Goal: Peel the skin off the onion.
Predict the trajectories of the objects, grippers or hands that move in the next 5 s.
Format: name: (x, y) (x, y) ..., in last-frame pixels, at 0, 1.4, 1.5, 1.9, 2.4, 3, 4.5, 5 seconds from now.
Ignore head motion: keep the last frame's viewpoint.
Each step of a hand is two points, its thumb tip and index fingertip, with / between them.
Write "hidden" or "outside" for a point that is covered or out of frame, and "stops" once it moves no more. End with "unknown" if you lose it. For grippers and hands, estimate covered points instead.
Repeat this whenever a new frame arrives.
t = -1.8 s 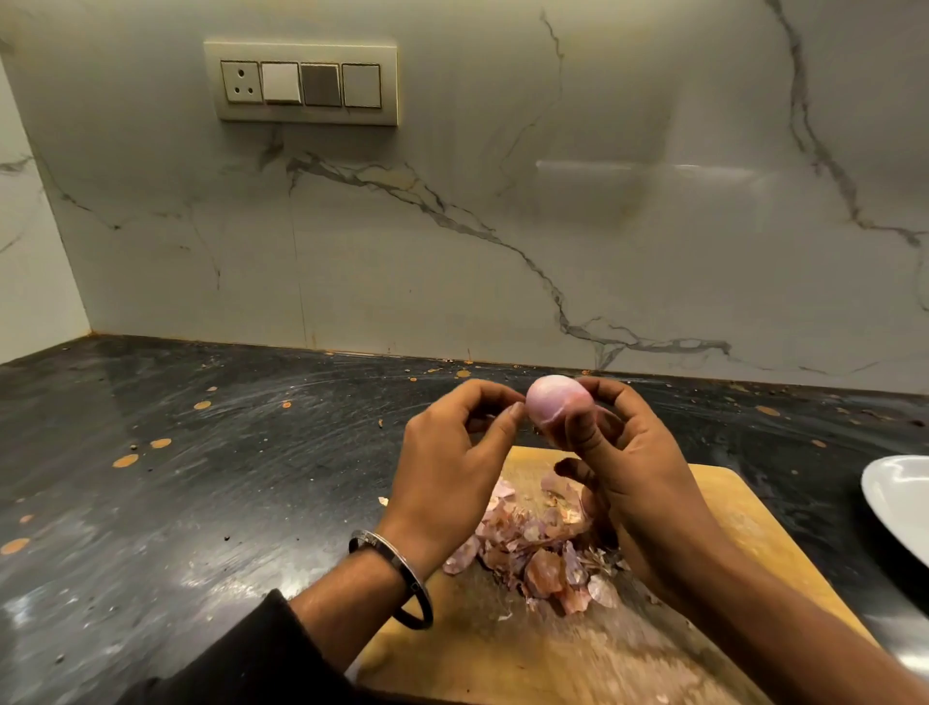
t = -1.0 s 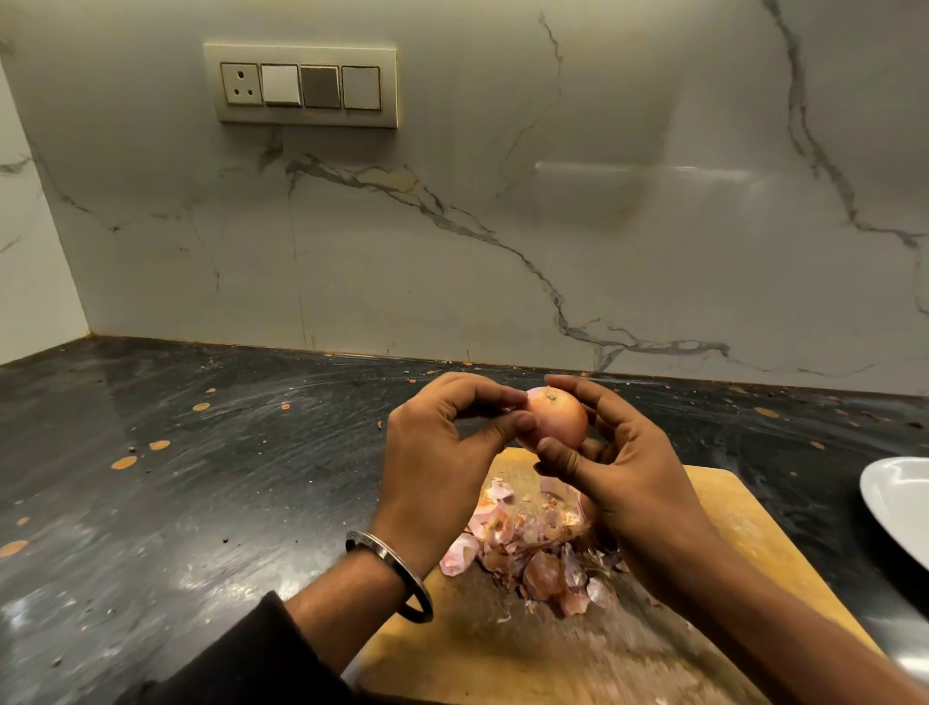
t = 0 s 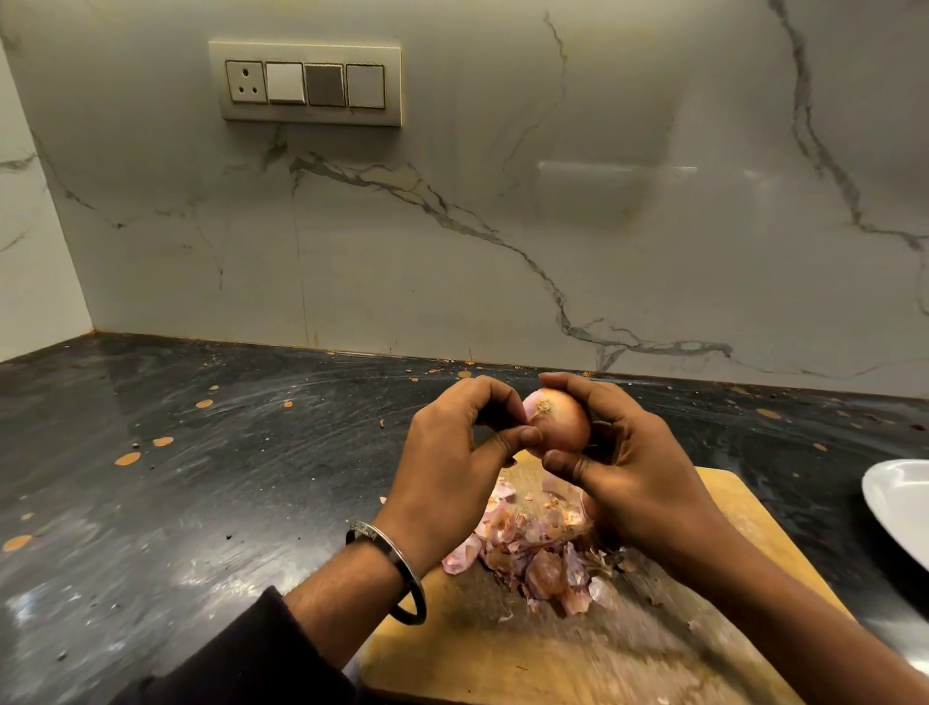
small red onion: (556, 422) (554, 426) (553, 429) (547, 435) (541, 440) (551, 435) (561, 412) (573, 403)
left hand: (532, 434)/(528, 418) (534, 428)/(528, 412) (530, 426)/(526, 414) (519, 426)/(524, 426) (513, 413)/(522, 418) (526, 440)/(530, 429) (538, 430)/(539, 417) (529, 424)/(547, 420)
right hand: (539, 467)/(540, 380) (531, 470)/(541, 382) (531, 471)/(539, 383) (528, 474)/(536, 392) (530, 458)/(526, 412) (538, 461)/(535, 404) (583, 405)/(548, 404) (615, 379)/(548, 410)

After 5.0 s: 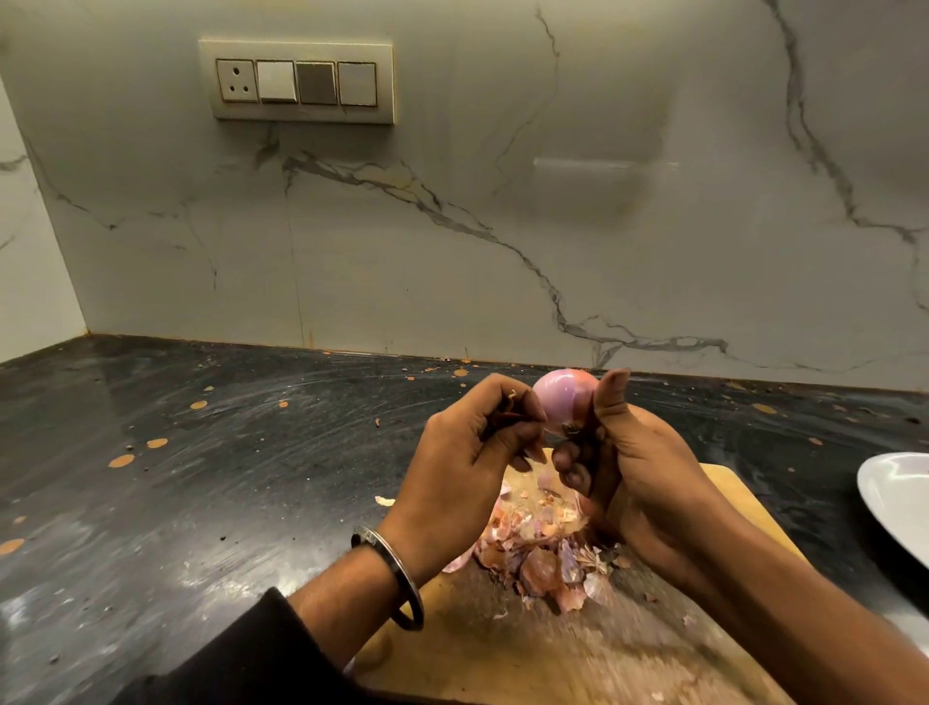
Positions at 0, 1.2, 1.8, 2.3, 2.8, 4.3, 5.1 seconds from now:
small red onion: (566, 400) (533, 406) (559, 406) (553, 414) (551, 427) (551, 441) (552, 443)
left hand: (522, 421)/(540, 417) (536, 427)/(525, 365) (547, 439)/(540, 376) (546, 437)/(532, 384) (550, 450)/(529, 406) (544, 449)/(532, 432) (541, 426)/(539, 429)
right hand: (607, 375)/(542, 407) (558, 421)/(556, 371) (609, 381)/(552, 392) (590, 389)/(535, 395) (586, 387)/(527, 416) (579, 396)/(527, 423) (572, 389)/(534, 441)

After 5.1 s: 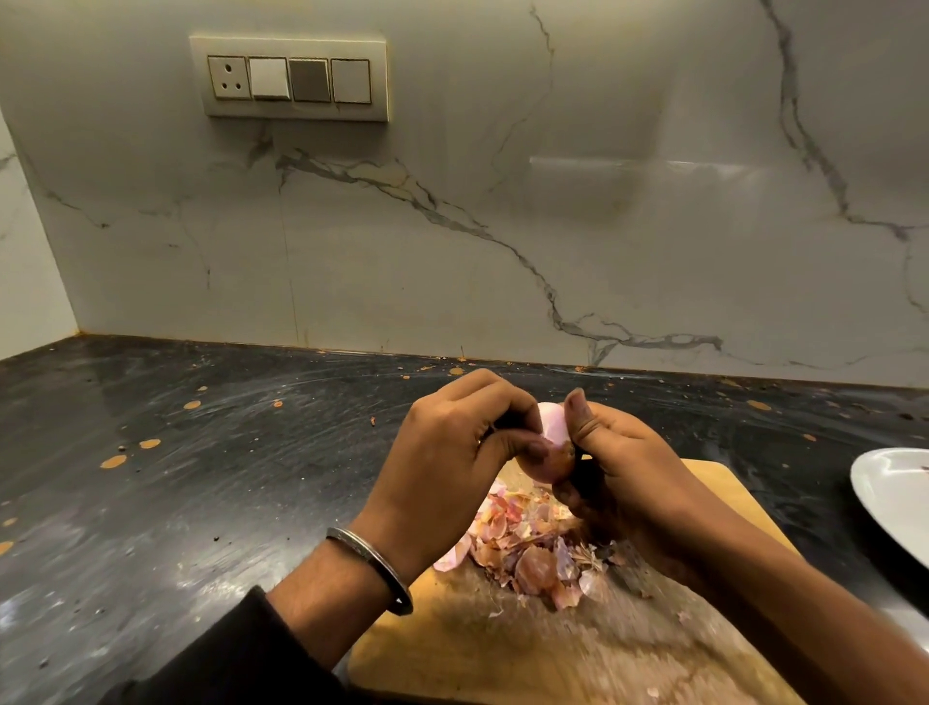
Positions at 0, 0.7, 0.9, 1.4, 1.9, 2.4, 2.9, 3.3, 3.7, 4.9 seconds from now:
small red onion: (547, 440) (553, 440) (554, 441) (555, 416) (576, 396) (572, 400) (569, 404) (553, 425) (521, 412) (512, 405)
left hand: (536, 424)/(534, 427) (535, 443)/(536, 431) (532, 440)/(536, 433) (533, 431)/(534, 422) (521, 421)/(520, 413) (528, 417)/(525, 466) (518, 449)/(540, 443) (563, 476)/(551, 388) (546, 458)/(520, 379) (504, 405)/(510, 374)
right hand: (567, 387)/(529, 439) (570, 384)/(545, 457) (572, 383)/(535, 459) (578, 370)/(529, 434) (607, 357)/(562, 387) (612, 361)/(566, 382) (616, 361)/(565, 376) (608, 370)/(555, 401) (538, 424)/(541, 394) (566, 408)/(556, 403)

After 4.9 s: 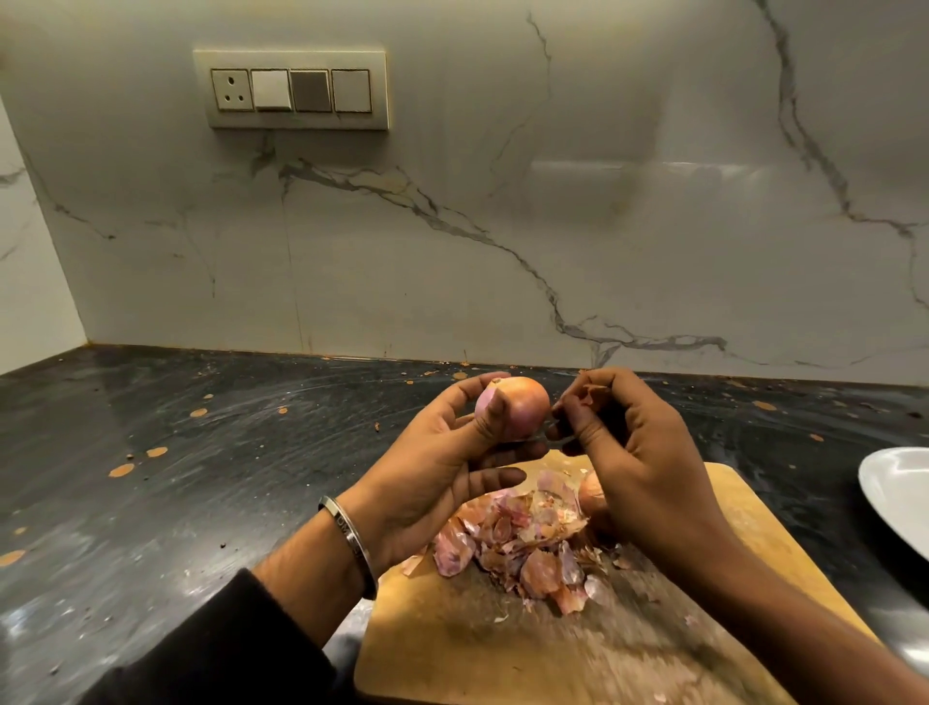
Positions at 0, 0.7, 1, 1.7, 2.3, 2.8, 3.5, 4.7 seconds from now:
small red onion: (514, 408) (526, 412) (527, 411) (532, 413) (533, 418) stops
left hand: (506, 409)/(512, 378) (522, 434)/(528, 383) (517, 427)/(536, 380) (511, 419)/(544, 393) (511, 420)/(546, 395) (507, 417)/(537, 392) (512, 413)/(545, 391) (513, 410)/(553, 397)
right hand: (568, 411)/(558, 406) (541, 436)/(541, 372) (551, 438)/(554, 398) (552, 435)/(569, 400) (547, 439)/(564, 414) (561, 423)/(565, 406) (567, 422)/(570, 398) (570, 425)/(563, 415)

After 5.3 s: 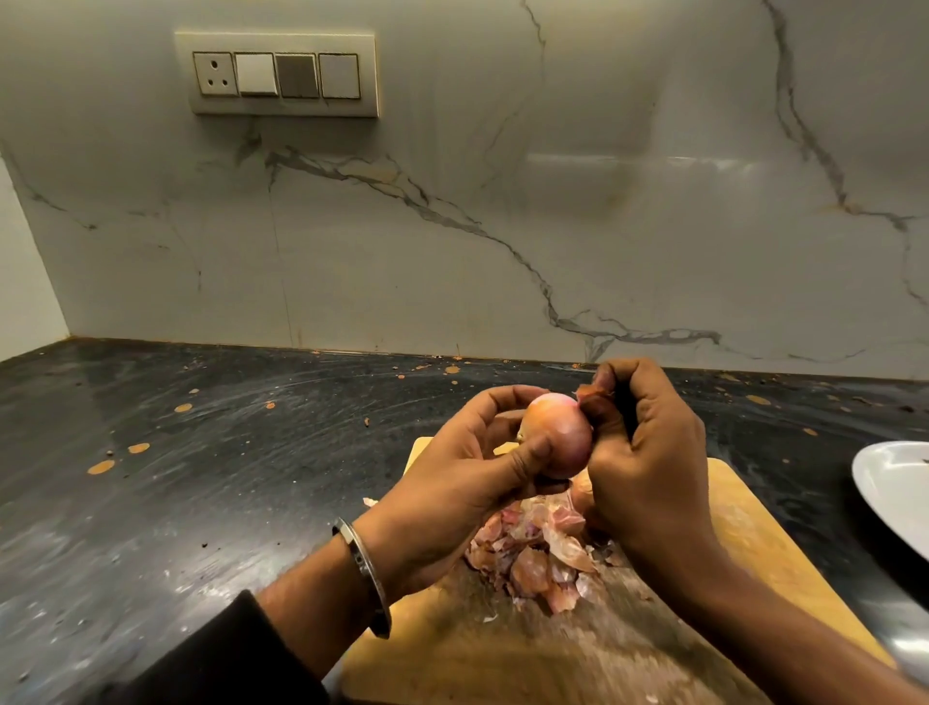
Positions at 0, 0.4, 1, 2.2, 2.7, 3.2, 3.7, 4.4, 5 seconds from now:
small red onion: (556, 433) (522, 423) (533, 431) (483, 401) (468, 404) (505, 417) (505, 426) (516, 424) (512, 423)
left hand: (542, 442)/(550, 398) (507, 408)/(541, 387) (534, 430)/(549, 389) (456, 367)/(506, 387) (442, 357)/(487, 379) (501, 388)/(536, 398) (512, 404)/(539, 401) (512, 411)/(527, 406) (514, 412)/(529, 398)
right hand: (588, 412)/(581, 404) (546, 423)/(545, 386) (559, 414)/(554, 407) (532, 427)/(526, 432) (500, 469)/(498, 453) (541, 423)/(536, 390) (535, 428)/(532, 406) (557, 417)/(552, 410) (533, 426)/(528, 387)

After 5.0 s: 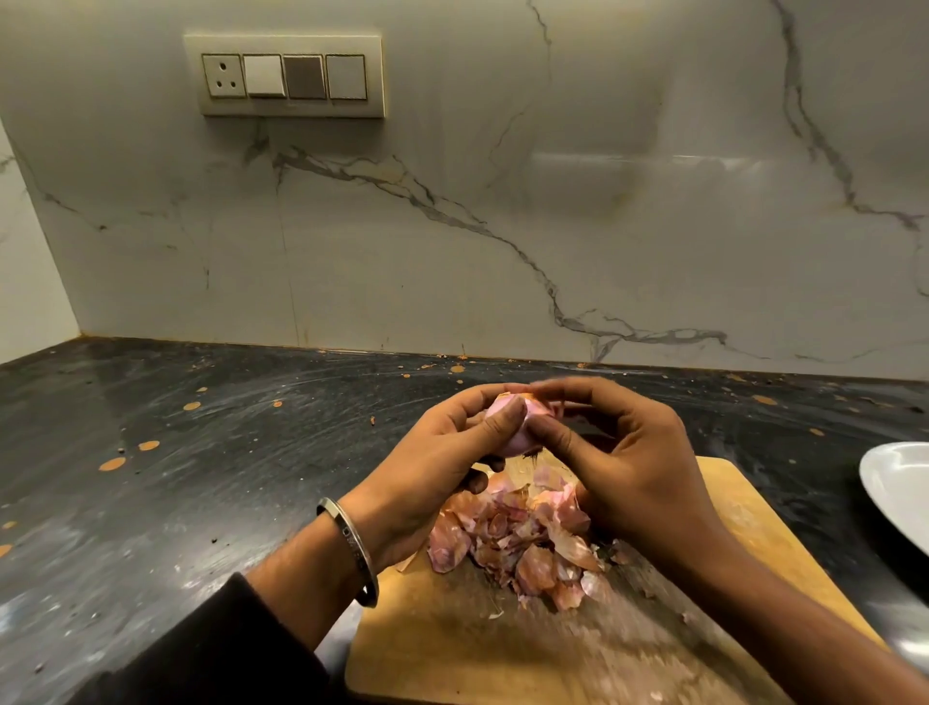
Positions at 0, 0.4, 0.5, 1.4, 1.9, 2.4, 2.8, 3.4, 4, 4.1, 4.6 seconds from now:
small red onion: (518, 422) (524, 427) (526, 429) (522, 419) (529, 428) (537, 425) (513, 404) (516, 412) (523, 407) (523, 411) (516, 406)
left hand: (520, 411)/(535, 397) (537, 435)/(519, 403) (541, 441)/(522, 406) (531, 453)/(527, 384) (536, 475)/(537, 395) (531, 457)/(541, 387) (506, 415)/(513, 367) (526, 443)/(519, 379) (520, 423)/(527, 371) (516, 415)/(530, 374) (504, 406)/(524, 378)
right hand: (539, 425)/(534, 386) (562, 426)/(552, 414) (571, 426)/(559, 416) (575, 399)/(575, 376) (557, 424)/(556, 412) (592, 406)/(585, 401) (557, 413)/(548, 413) (550, 416)/(546, 416) (573, 404)/(571, 405) (578, 404)/(574, 406) (570, 395)/(563, 391)

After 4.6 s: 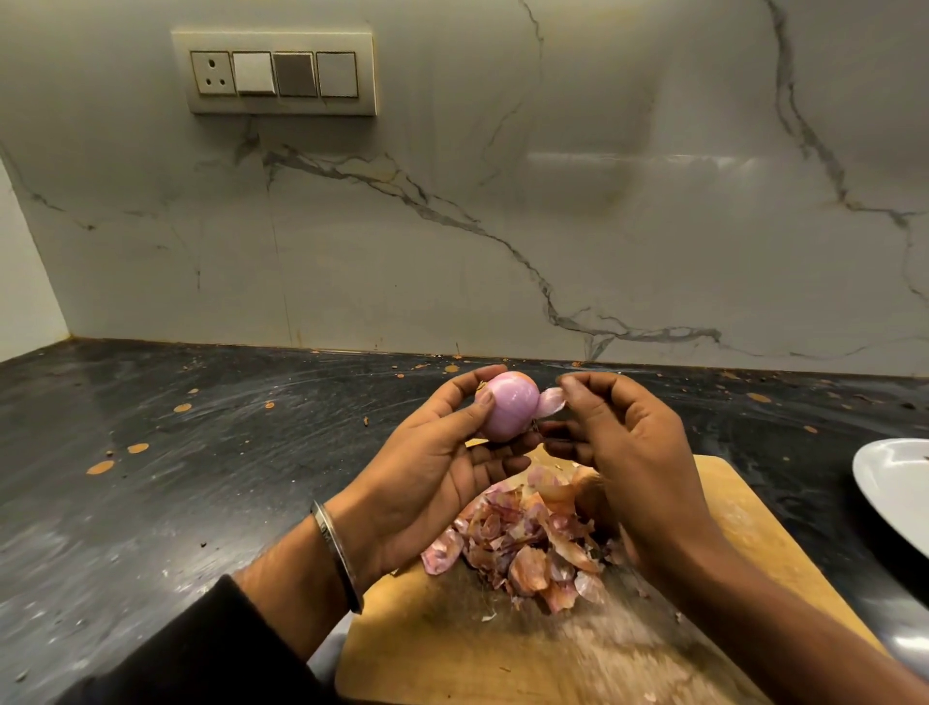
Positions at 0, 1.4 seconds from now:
left hand: (496, 405)/(516, 377) (498, 397)/(526, 396)
right hand: (562, 394)/(555, 390) (544, 416)/(541, 392)

